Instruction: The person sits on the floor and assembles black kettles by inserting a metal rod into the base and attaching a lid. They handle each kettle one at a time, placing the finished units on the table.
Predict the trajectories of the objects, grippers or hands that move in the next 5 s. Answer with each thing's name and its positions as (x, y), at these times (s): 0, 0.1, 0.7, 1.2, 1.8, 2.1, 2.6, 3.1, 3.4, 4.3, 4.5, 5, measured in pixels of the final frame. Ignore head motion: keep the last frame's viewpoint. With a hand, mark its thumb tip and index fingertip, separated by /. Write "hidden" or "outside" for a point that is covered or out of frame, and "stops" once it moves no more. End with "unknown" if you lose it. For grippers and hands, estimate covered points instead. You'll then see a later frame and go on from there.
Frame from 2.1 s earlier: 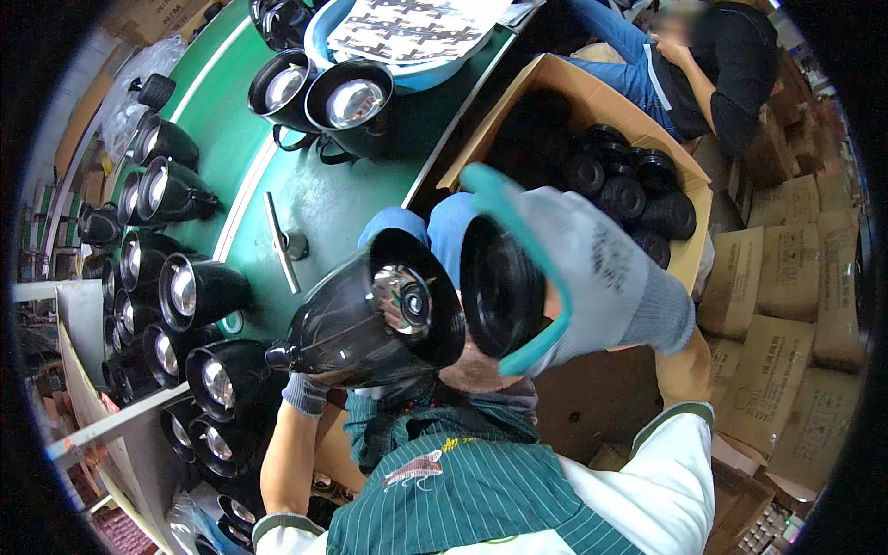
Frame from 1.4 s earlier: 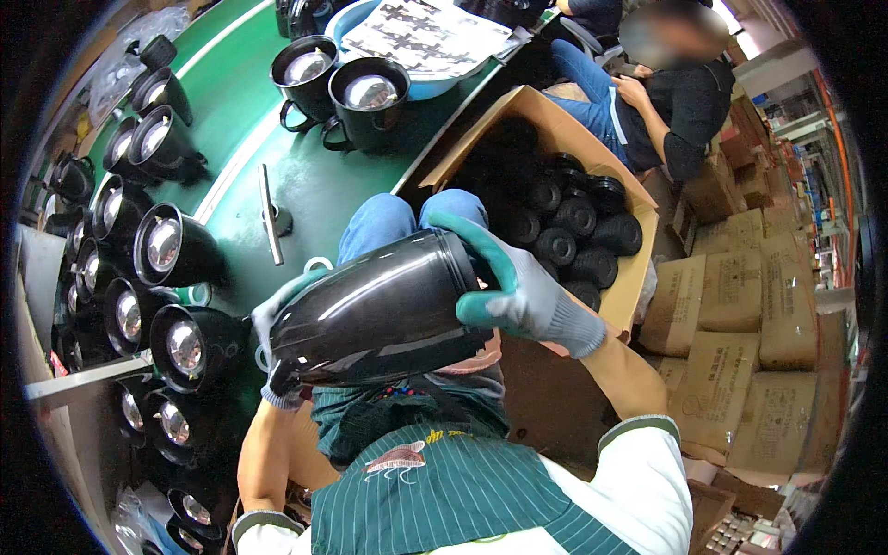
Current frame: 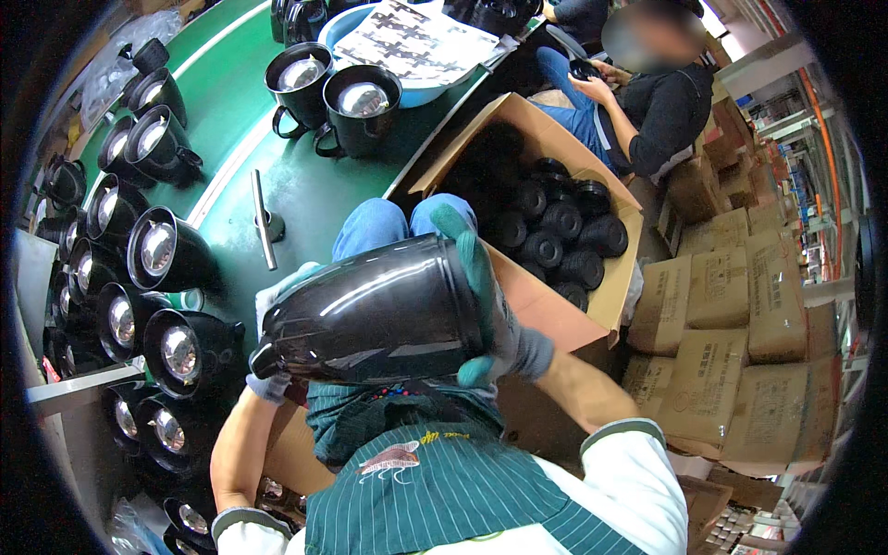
black kettle body: (368, 314) (384, 313) (371, 311) (385, 320) (404, 340) (400, 353) (411, 365) (411, 365) (411, 365) (403, 373) (401, 369) (419, 354)
round black base cap: (468, 294) (481, 286) (467, 276) (483, 287) (399, 307) (398, 326) (412, 351) (412, 351) (412, 351) (398, 345) (403, 343) (418, 331)
metal T-handle wrench: (266, 222) (266, 222) (266, 222) (266, 222) (259, 216) (348, 240) (423, 294) (414, 314) (420, 313) (380, 328) (370, 299) (411, 298)
left hand: (317, 292)/(317, 266) (323, 303)/(325, 273) (307, 298)/(297, 266) (335, 315)/(321, 273) (278, 224)/(242, 214) (331, 272)/(330, 226) (412, 330)/(391, 279) (415, 264)/(444, 244) (499, 254)/(484, 269) (414, 313)/(366, 307) (407, 329)/(356, 285) (417, 345)/(395, 301)
right hand: (450, 344)/(445, 237) (468, 276)/(437, 257) (447, 348)/(445, 243) (474, 318)/(478, 258) (421, 303)/(419, 242) (494, 270)/(465, 242) (441, 233)/(400, 229) (478, 425)/(461, 407) (384, 440)/(386, 411) (481, 304)/(440, 266) (443, 260)/(403, 252) (410, 276)/(404, 249)

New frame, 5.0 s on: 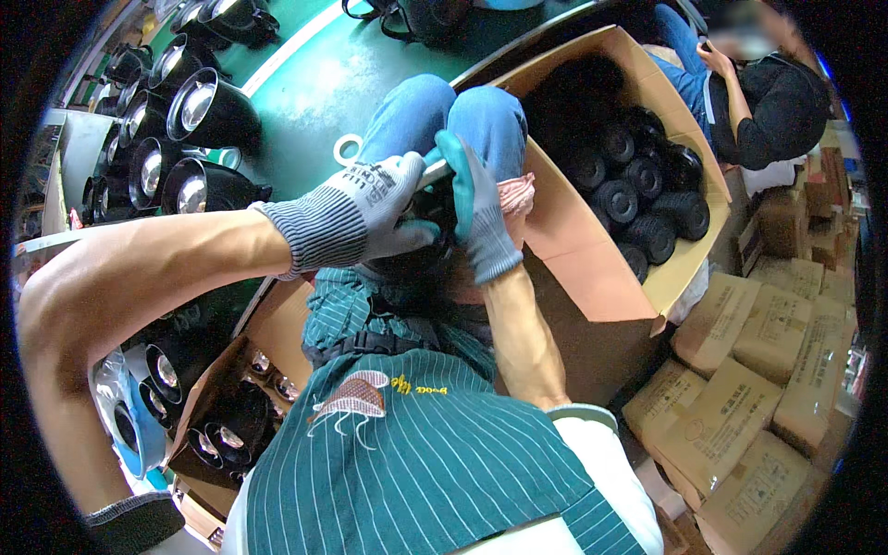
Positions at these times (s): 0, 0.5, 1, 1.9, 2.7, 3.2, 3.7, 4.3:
black kettle body: (419, 253) (411, 262) (418, 212) outside outside stops
round black base cap: (425, 225) (412, 224) (447, 189) hidden hidden hidden hidden hidden
metal T-handle wrench: (423, 183) (396, 124) (317, 97) stops
black kettle body: outside outside outside outside hidden (275, 66) (381, 146) (302, 175)
left hand: (415, 239)/(402, 182) (394, 163)/(388, 112) (340, 124)/(305, 83) outside unknown
right hand: (436, 165)/(434, 133) (471, 224)/(475, 170) (432, 266)/(485, 161) (480, 77)/(406, 97) (415, 63)/(381, 65) (341, 113)/(307, 31) (472, 172)/(496, 130) (561, 170)/(576, 170)

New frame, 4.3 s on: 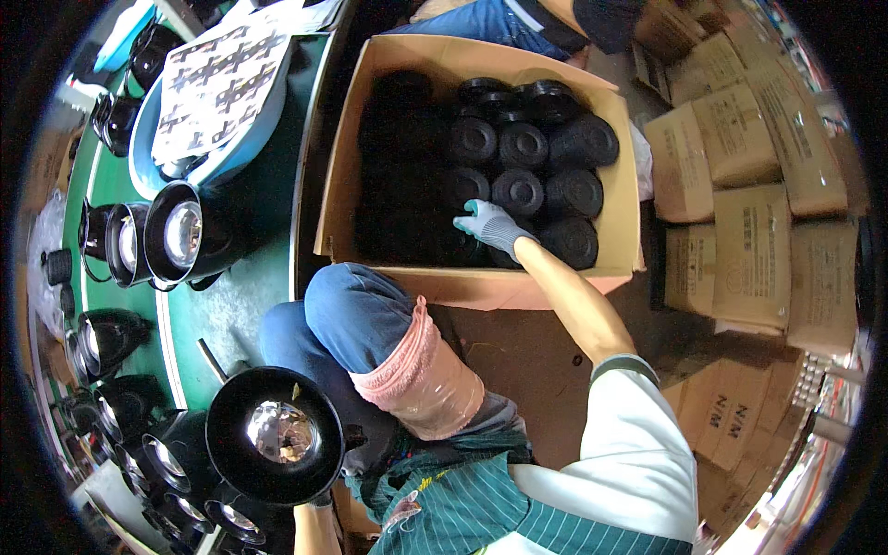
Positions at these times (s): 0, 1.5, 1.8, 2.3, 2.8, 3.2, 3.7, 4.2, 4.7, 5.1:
black kettle body: (277, 436) (314, 456) (311, 473) (327, 475) (337, 474) (319, 483) (315, 484) (321, 483) (363, 484) (363, 484)
round black base cap: (472, 233) (355, 439) (340, 422) (384, 404) (402, 386) (383, 465) (373, 447) (359, 508) (352, 461) (348, 466)
left hand: (284, 426)/(286, 408) (283, 456)/(270, 436) (268, 488)/(244, 479) (289, 511)/(273, 504) (298, 521)/(289, 521) (284, 479)/(265, 459) (282, 489)/(258, 474) (293, 455)/(283, 435) (340, 454)/(297, 431) (244, 390)/(217, 379)
right hand: (453, 225)/(466, 205) (381, 496)/(324, 392) (357, 432)/(314, 401) (347, 404)/(316, 358) (361, 378)/(341, 360) (382, 493)/(313, 410) (369, 476)/(322, 406) (362, 522)/(297, 437) (375, 492)/(313, 429) (356, 458)/(326, 386)

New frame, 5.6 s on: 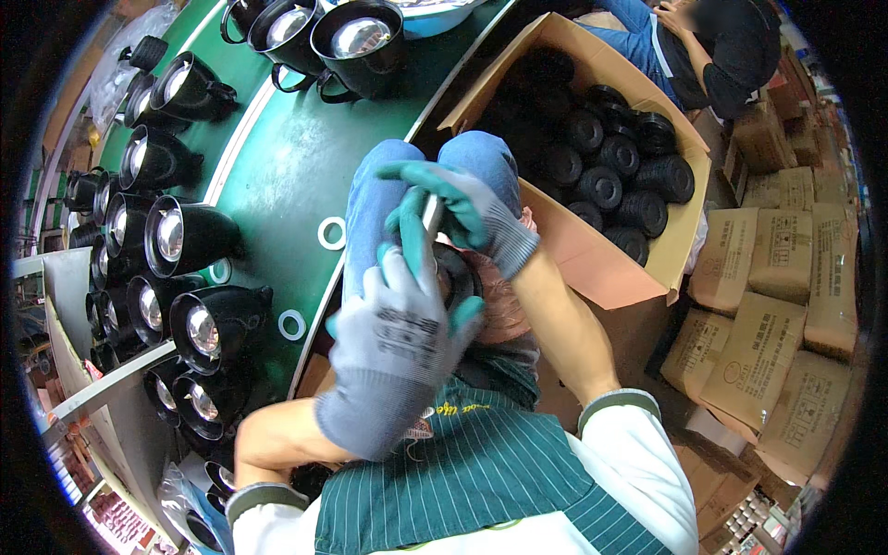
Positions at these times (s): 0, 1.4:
metal T-handle wrench: (431, 229) (291, 201)
black kettle body: (451, 305) (420, 322)
round black base cap: (452, 282) (428, 290)
left hand: (459, 311)/(415, 220) (302, 236)/(277, 207)
right hand: (422, 185)/(394, 169) (425, 350)/(440, 254)

